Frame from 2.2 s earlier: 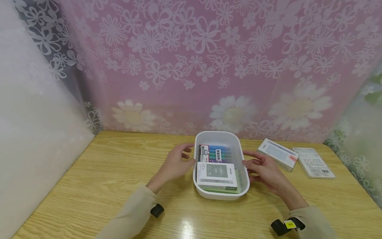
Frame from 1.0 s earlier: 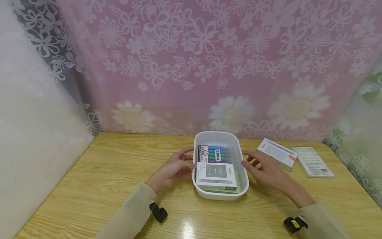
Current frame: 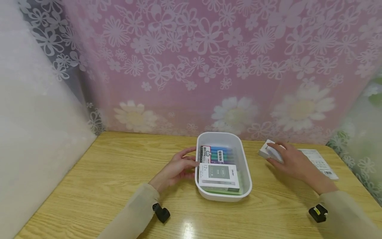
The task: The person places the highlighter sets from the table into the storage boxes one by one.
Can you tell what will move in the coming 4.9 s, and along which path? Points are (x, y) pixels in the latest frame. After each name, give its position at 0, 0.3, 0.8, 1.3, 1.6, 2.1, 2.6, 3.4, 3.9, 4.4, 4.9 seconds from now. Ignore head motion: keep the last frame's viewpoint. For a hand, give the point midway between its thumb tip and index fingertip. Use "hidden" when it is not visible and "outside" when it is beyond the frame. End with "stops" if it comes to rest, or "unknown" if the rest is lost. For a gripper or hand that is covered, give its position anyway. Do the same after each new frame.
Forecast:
white highlighter box with blue panel and red sticker: (279, 155) (279, 155) (278, 154) (278, 155) (277, 156) (278, 157) (281, 154) (278, 151) (271, 148) (264, 145) (256, 144)
right hand: (271, 152) (275, 151) (275, 154) (276, 155) (275, 156) (276, 156) (279, 154) (279, 154) (274, 152) (264, 149) (256, 148)

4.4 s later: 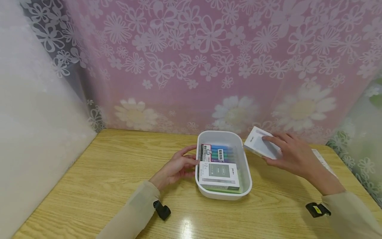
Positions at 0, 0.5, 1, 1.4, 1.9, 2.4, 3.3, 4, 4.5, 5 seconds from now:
white highlighter box with blue panel and red sticker: (264, 145) (257, 143) (243, 140) (237, 142) (230, 143) (223, 147) (219, 151) stops
right hand: (265, 148) (257, 147) (246, 147) (240, 148) (233, 149) (226, 151) (222, 155) (227, 153) (245, 151) (263, 150)

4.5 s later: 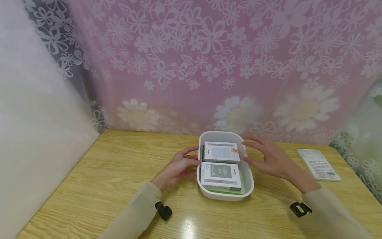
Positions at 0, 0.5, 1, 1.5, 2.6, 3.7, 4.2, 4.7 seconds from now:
flat white highlighter pack with barcode: (319, 165) (319, 165) (319, 165) (319, 165) hidden (308, 156) (301, 153) (294, 152)
right hand: (247, 152) (265, 151) (285, 151) (299, 151) unknown

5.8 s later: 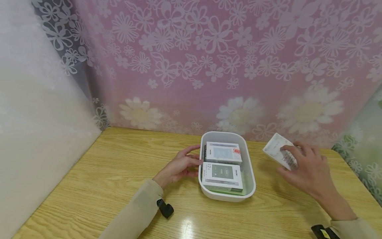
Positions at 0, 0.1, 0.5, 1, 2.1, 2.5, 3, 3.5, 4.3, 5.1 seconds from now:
flat white highlighter pack with barcode: (284, 153) (282, 153) (275, 153) (266, 157) (238, 167) (231, 171) (227, 172) (225, 176) stops
left hand: (206, 153) (206, 153) (206, 153) (206, 153) (206, 153) (206, 153) (206, 153) (206, 153) (207, 153) (181, 157)
right hand: (285, 158) (284, 159) (279, 158) (269, 161) (243, 173) (236, 176) (232, 180) (232, 186) (241, 173) (274, 161)

